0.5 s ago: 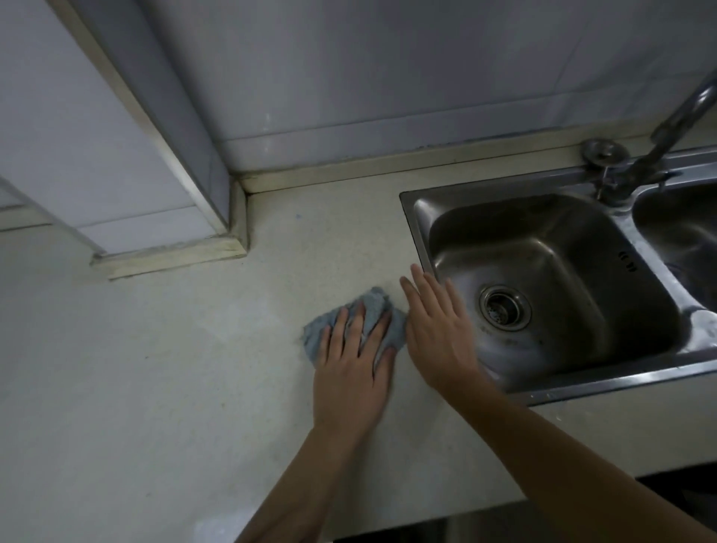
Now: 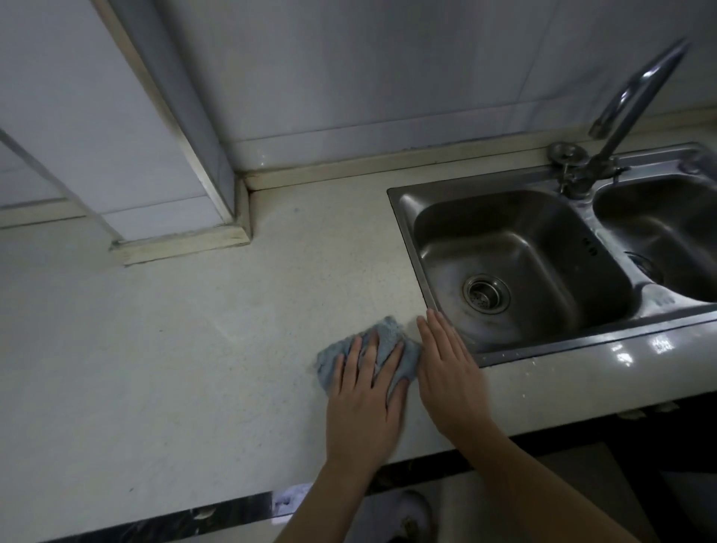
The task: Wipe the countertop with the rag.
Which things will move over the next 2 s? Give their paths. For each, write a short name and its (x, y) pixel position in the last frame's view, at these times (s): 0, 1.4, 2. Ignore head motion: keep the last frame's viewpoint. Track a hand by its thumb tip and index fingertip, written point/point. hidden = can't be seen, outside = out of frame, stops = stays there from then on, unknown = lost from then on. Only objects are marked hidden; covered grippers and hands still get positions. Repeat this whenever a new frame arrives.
blue-gray rag: (367, 354) (148, 313) (155, 278)
left hand: (401, 381)/(393, 344) (171, 327)/(177, 306) (173, 298)/(183, 280)
right hand: (424, 359)/(428, 322) (190, 343)/(178, 298) (175, 294)/(165, 255)

